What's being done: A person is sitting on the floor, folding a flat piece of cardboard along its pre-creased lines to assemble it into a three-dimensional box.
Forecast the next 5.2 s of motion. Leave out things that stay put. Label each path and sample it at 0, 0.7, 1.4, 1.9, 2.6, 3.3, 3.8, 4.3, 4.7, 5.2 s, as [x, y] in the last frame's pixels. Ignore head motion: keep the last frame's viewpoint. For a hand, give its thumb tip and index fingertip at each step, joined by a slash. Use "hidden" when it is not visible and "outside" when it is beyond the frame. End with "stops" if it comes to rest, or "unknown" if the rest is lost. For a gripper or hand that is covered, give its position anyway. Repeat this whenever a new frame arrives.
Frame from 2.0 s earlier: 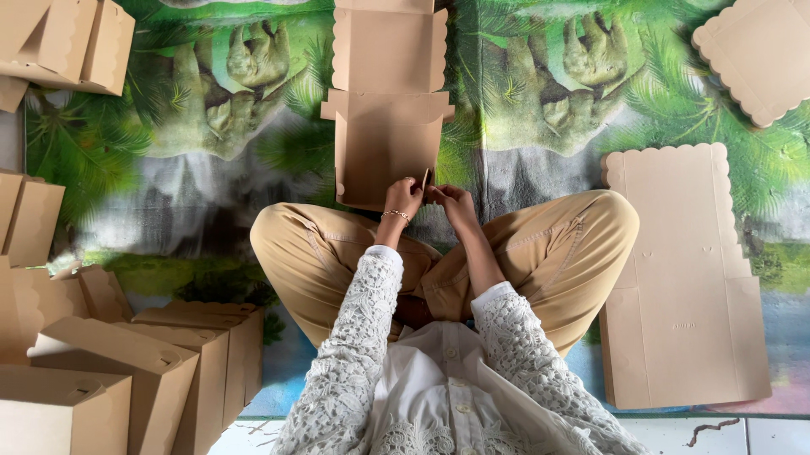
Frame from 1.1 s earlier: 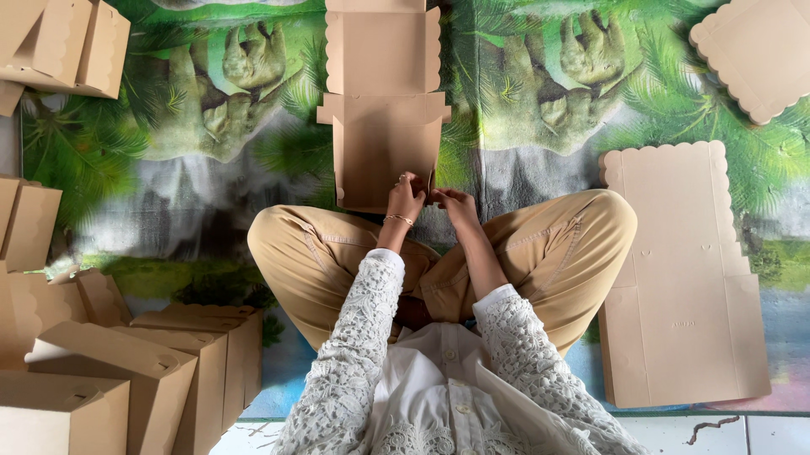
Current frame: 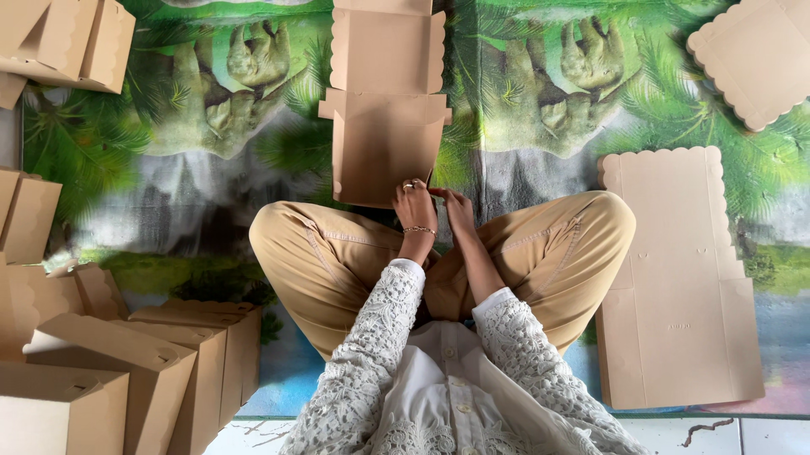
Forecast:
brown cardboard box with scalloped lid: [386, 109] [388, 107] [399, 114] [400, 116] [411, 115] [413, 120] [413, 122] [401, 120] [392, 119] [383, 127]
left hand: [422, 198]/[420, 188] [426, 190]/[427, 175] [383, 190]/[378, 181] [385, 191]/[379, 183] [360, 148]/[334, 118] [424, 183]/[428, 178] [422, 191]/[427, 180] [437, 172]/[427, 159] [424, 167]/[421, 159] [418, 166]/[414, 166]
right hand: [436, 185]/[431, 184] [436, 182]/[441, 179] [471, 175]/[475, 185] [471, 176]/[476, 180] [434, 199]/[427, 196] [464, 174]/[447, 160] [448, 163]/[447, 164] [441, 170]/[433, 161] [431, 185]/[422, 174] [419, 193]/[414, 181]

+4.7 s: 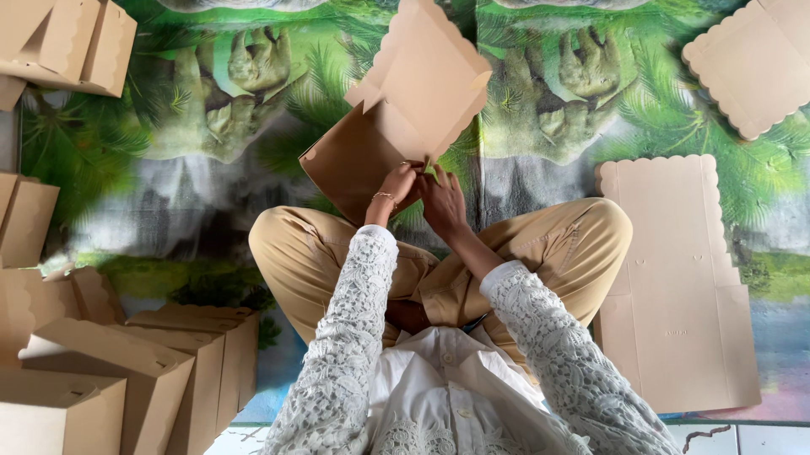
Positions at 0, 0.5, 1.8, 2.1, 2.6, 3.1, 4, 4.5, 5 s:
brown cardboard box with scalloped lid: [390, 126] [380, 134] [372, 146] [376, 146] [370, 145] [374, 144] [372, 144] [368, 143] [365, 143]
left hand: [421, 174]/[419, 166] [416, 172]/[411, 173] [415, 187]/[413, 182] [417, 188]/[415, 184] [410, 181]/[407, 179] [424, 185]/[415, 186] [417, 179]/[413, 179] [412, 178]/[412, 173] [410, 178]/[411, 180]
right hand: [428, 192]/[419, 181] [416, 200]/[411, 188] [430, 193]/[431, 197] [432, 194]/[435, 196] [430, 189]/[429, 191] [423, 183]/[424, 188] [418, 178]/[429, 184] stops

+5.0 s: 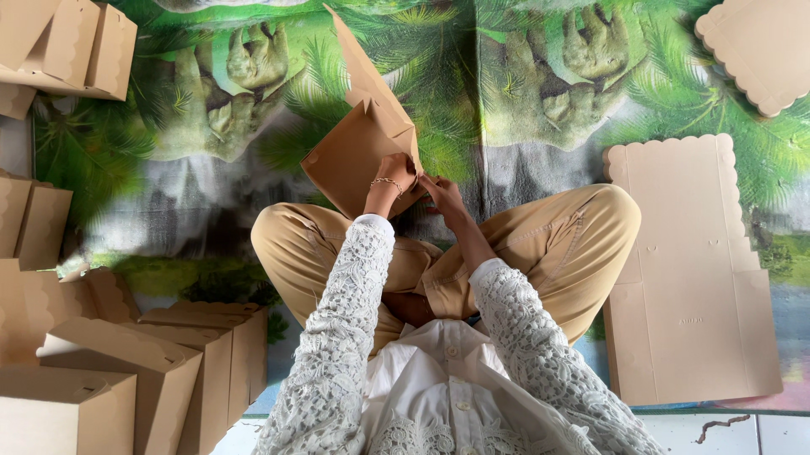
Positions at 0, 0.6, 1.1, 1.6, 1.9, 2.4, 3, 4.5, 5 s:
brown cardboard box with scalloped lid: [366, 136] [364, 137] [364, 138] [365, 140] [375, 141] [401, 139] [427, 168] [409, 185] [408, 186]
left hand: [413, 170]/[414, 173] [412, 173]/[409, 169] [413, 171]/[412, 171] [415, 175]/[413, 173] [426, 176]/[425, 177] [447, 168]/[450, 162] [449, 158]/[459, 145] [444, 162]/[440, 158] [453, 164]/[433, 157]
right hand: [418, 169]/[437, 177] [423, 174]/[432, 180] [422, 173]/[428, 177] [421, 175]/[423, 177] [429, 185]/[438, 187] [455, 172]/[456, 177] [473, 150]/[481, 161] [458, 162]/[464, 165] [462, 165]/[462, 167]

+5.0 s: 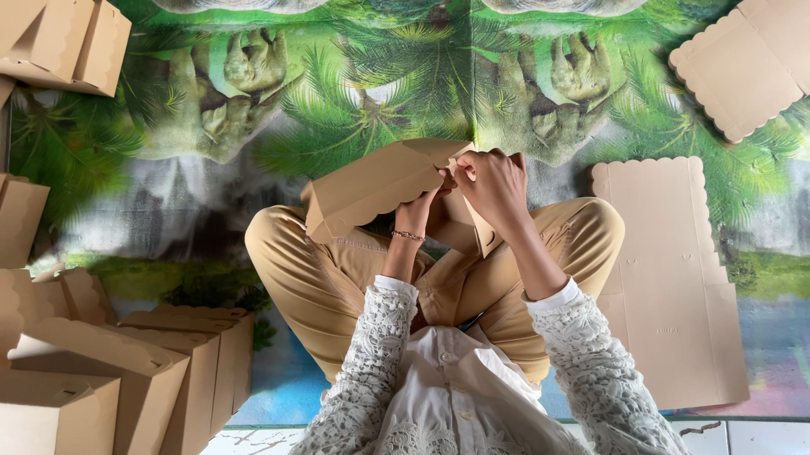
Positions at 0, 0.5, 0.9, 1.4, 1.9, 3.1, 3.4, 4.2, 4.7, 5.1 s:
brown cardboard box with scalloped lid: [409, 190] [409, 186] [410, 186] [414, 186] [417, 185] [414, 183] [411, 177] [410, 178] [410, 177] [454, 164]
left hand: [454, 171]/[433, 163] [461, 167]/[435, 170] [457, 188]/[435, 178] [450, 165]/[438, 171] [457, 181]/[446, 182] [446, 158]/[436, 154] [452, 171]/[440, 173] [440, 160]/[440, 167] [440, 154]/[432, 145] [403, 168]/[385, 153]
right hand: [464, 171]/[463, 173] [459, 169]/[457, 174] [459, 168]/[456, 171] [457, 166]/[457, 168] [464, 165]/[467, 163] [453, 165]/[455, 162] [462, 170]/[452, 163] [457, 175]/[467, 157] [440, 214]/[467, 151] [500, 161]/[510, 155]

